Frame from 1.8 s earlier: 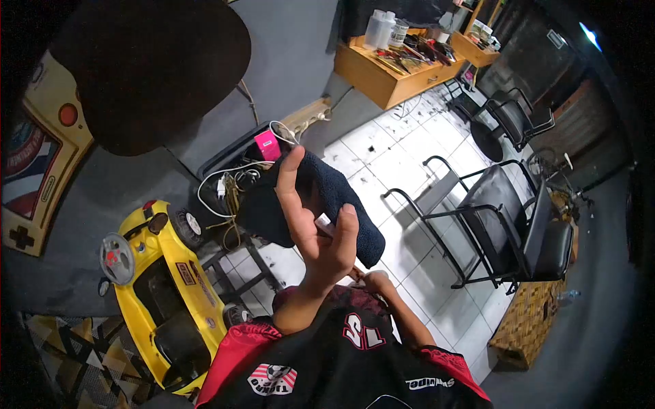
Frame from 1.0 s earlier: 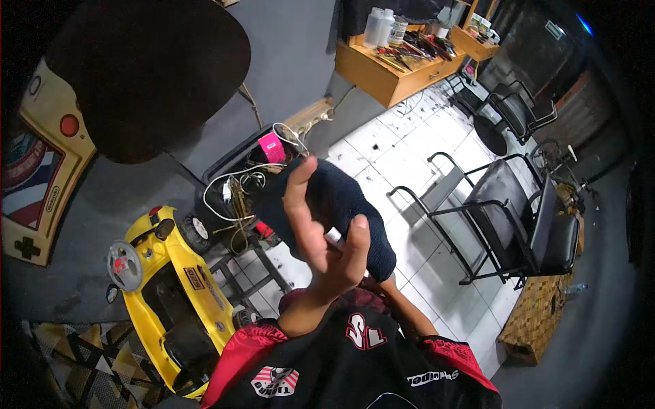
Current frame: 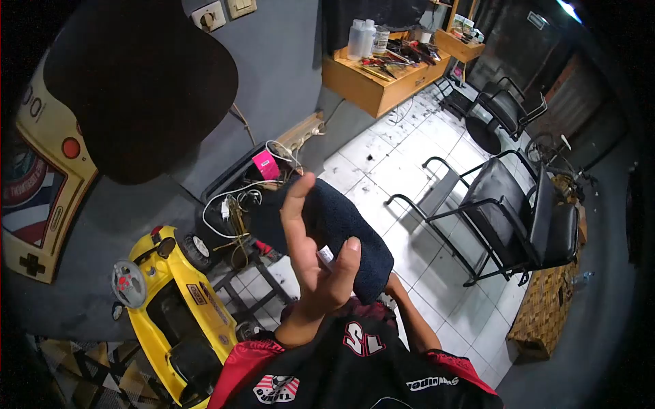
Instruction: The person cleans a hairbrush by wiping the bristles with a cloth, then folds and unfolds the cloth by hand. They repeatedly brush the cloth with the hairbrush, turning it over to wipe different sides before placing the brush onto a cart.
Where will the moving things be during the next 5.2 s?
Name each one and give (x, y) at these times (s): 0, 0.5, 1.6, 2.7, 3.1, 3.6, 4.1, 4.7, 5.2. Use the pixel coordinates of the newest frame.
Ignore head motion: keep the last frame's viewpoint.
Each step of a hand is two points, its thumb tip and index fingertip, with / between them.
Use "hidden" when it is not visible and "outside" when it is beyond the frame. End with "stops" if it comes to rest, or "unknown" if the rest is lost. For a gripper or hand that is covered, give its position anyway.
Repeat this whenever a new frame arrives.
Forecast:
dark blue cloth: (343, 227) (384, 210) (542, 314) (514, 359) (531, 368) (521, 365) (512, 362) (481, 361) (488, 345)
wooden hairbrush: hidden hidden (421, 332) (497, 329) (443, 342) (511, 345) (455, 343) (484, 347) (523, 309)
left hand: (353, 240)/(309, 178) (399, 223)/(391, 188) (544, 302)/(540, 294) (518, 348)/(524, 335) (532, 359)/(544, 341) (525, 353)/(529, 350) (512, 350)/(517, 346) (460, 375)/(469, 364) (484, 308)/(490, 303)
right hand: (372, 267)/(377, 281) (395, 254)/(381, 270) (427, 341)/(423, 340) (491, 351)/(479, 346) (444, 353)/(438, 361) (509, 369)/(494, 368) (453, 356)/(445, 362) (481, 379)/(483, 370) (515, 345)/(521, 334)

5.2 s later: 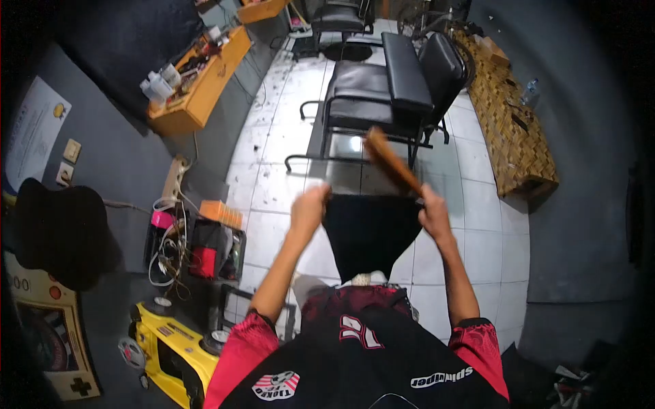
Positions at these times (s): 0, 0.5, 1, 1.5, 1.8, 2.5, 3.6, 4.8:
dark blue cloth: (372, 230) (375, 232) (371, 205) (364, 246) (365, 192) (361, 199) (334, 212) (364, 237)
wooden hairbrush: (393, 164) (384, 271) (476, 228) (377, 200) (442, 222) (452, 203) (411, 250) (391, 260)
left hand: (320, 199)/(326, 190) (332, 280)/(342, 276) (316, 216)/(326, 199) (320, 218)/(332, 201) (316, 223)/(328, 203) (315, 210)/(326, 190) (332, 217)/(331, 207) (376, 252)/(382, 238)
right hand: (427, 206)/(421, 190) (409, 285)/(404, 279) (435, 216)/(442, 198) (408, 230)/(403, 218) (428, 221)/(432, 200) (430, 218)/(433, 200) (409, 253)/(412, 257) (387, 273)/(386, 253)

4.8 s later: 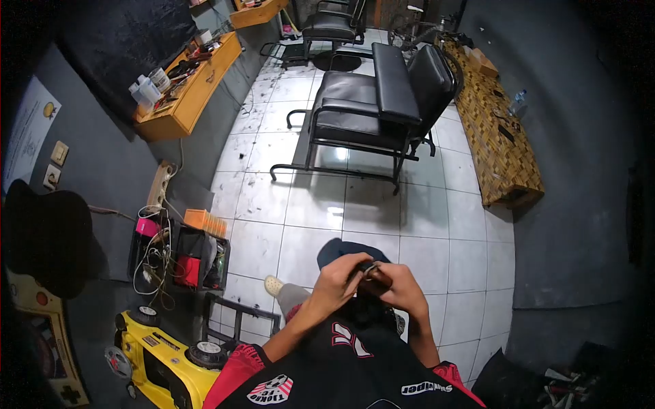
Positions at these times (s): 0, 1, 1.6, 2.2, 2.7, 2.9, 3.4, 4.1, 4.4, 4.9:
dark blue cloth: (350, 254) (398, 267) (389, 262) (353, 262) (343, 259) (349, 260) (341, 260) (349, 242) (343, 251) (346, 244)
wooden hairbrush: (377, 276) (467, 268) (467, 253) (415, 274) (440, 279) (440, 279) (439, 281) (380, 264) (381, 265) (377, 269)
left hand: (362, 269)/(368, 256) (319, 273)/(321, 264) (287, 268)/(290, 264) (282, 253)/(284, 250) (237, 252)/(239, 257) (250, 253)/(253, 258) (236, 249)/(240, 252) (348, 257)/(351, 251) (352, 258)/(357, 253) (349, 263)/(350, 254)
right hand: (372, 289)/(371, 270) (438, 260)/(446, 262) (448, 243)/(456, 242) (420, 244)/(423, 241) (455, 241)/(451, 254) (454, 241)/(450, 248) (451, 242)/(452, 246) (361, 258)/(366, 251) (362, 260)/(366, 252) (360, 266)/(359, 254)

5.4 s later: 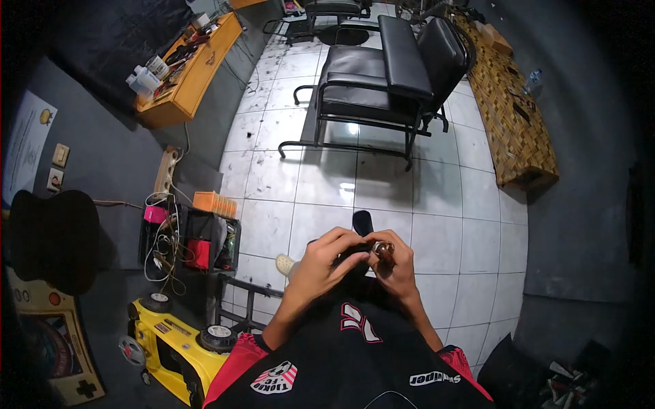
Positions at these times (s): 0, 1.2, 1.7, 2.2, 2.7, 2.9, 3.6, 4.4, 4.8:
dark blue cloth: (361, 227) (335, 231) (347, 234) (350, 219) (327, 245) (297, 252) (184, 229) (139, 200) (151, 181)
wooden hairbrush: (384, 255) (436, 249) (450, 229) (436, 230) (411, 264) (381, 232) (249, 199) (154, 208) (165, 192)
left hand: (360, 252)/(362, 243) (236, 218)/(233, 209) (255, 227)/(255, 222) (270, 210)/(273, 205) (260, 260)/(265, 255) (229, 259)/(231, 254) (149, 247)/(147, 241) (139, 206)/(139, 202) (152, 194)/(151, 187)
right hand: (368, 251)/(370, 239) (429, 236)/(433, 230) (435, 231)/(446, 212) (432, 201)/(432, 195) (404, 241)/(401, 240) (372, 218)/(370, 216) (242, 176)/(248, 173) (150, 207)/(148, 201) (164, 191)/(154, 184)

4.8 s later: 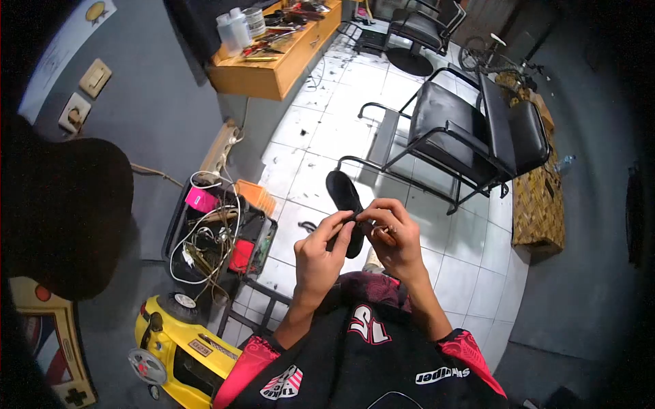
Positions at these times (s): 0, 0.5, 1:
dark blue cloth: (346, 202) (380, 224) (366, 205)
wooden hairbrush: (385, 234) (402, 225) (429, 211)
left hand: (349, 226)/(346, 213) (366, 218)/(369, 203) (318, 208)/(324, 191)
right hand: (369, 227)/(365, 214) (382, 225)/(389, 211) (415, 210)/(409, 198)

